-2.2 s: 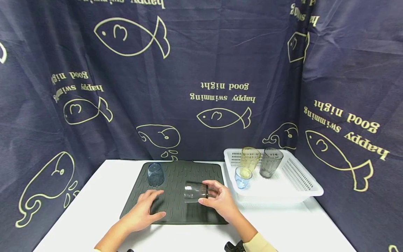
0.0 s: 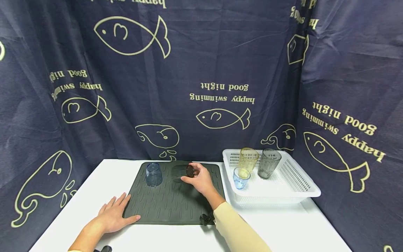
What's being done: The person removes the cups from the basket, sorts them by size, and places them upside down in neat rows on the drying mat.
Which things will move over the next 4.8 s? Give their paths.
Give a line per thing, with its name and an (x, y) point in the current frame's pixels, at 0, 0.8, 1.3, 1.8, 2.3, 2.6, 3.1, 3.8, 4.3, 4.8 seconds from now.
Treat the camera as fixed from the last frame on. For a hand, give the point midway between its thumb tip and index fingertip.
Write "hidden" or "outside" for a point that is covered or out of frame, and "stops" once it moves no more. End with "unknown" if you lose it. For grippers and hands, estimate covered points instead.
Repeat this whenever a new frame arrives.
right hand: (185, 172) (181, 172) (179, 172) (178, 172) (177, 172) (177, 173) (180, 174) (186, 174) (191, 181) (199, 189)

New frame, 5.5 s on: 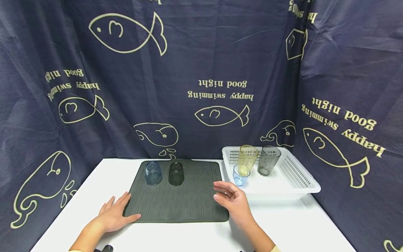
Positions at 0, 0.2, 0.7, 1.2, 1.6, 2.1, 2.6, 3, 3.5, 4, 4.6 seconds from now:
right hand: (216, 191) (223, 188) (243, 174) (251, 164) (249, 165) (248, 170) (247, 174) (246, 176) (244, 176) (244, 176) (246, 174)

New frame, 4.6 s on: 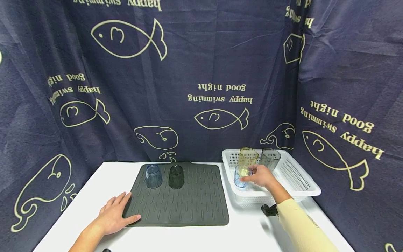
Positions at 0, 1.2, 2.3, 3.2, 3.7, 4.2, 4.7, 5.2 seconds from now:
small blue glass: (242, 176) (241, 172) (220, 188) (206, 201) stops
left hand: (135, 205) (166, 195) (188, 199) (197, 199) (200, 200) stops
right hand: (246, 176) (244, 171) (222, 187) (209, 201) (206, 202) (204, 203) (203, 205) (205, 203)

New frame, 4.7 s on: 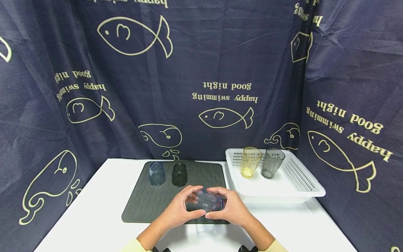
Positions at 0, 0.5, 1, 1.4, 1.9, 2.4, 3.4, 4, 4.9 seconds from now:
small blue glass: (209, 201) (209, 201) (208, 204) (207, 206) (207, 205) (205, 202) (201, 185) (202, 177) (204, 174)
left hand: (205, 200) (203, 200) (200, 202) (199, 204) (198, 205) (194, 202) (152, 206) (138, 209) (135, 208)
right hand: (207, 204) (209, 201) (211, 201) (210, 205) (209, 205) (207, 202) (203, 185) (203, 177) (206, 169)

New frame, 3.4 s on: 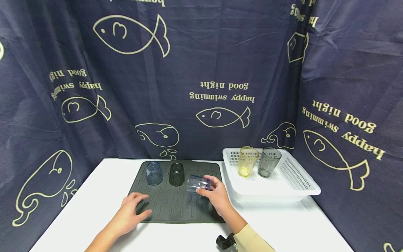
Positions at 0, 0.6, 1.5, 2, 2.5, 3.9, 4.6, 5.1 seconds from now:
small blue glass: (198, 184) (200, 176) (202, 173) stops
left hand: (149, 206) (135, 210) stops
right hand: (201, 184) (200, 177) (203, 168) stops

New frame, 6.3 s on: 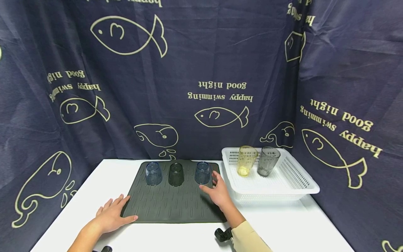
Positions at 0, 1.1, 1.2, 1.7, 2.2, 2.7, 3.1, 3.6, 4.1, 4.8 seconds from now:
right hand: (208, 179) (217, 198) (221, 199) (244, 188) (266, 171) (279, 152) (277, 147) (276, 147) (274, 150) (277, 153)

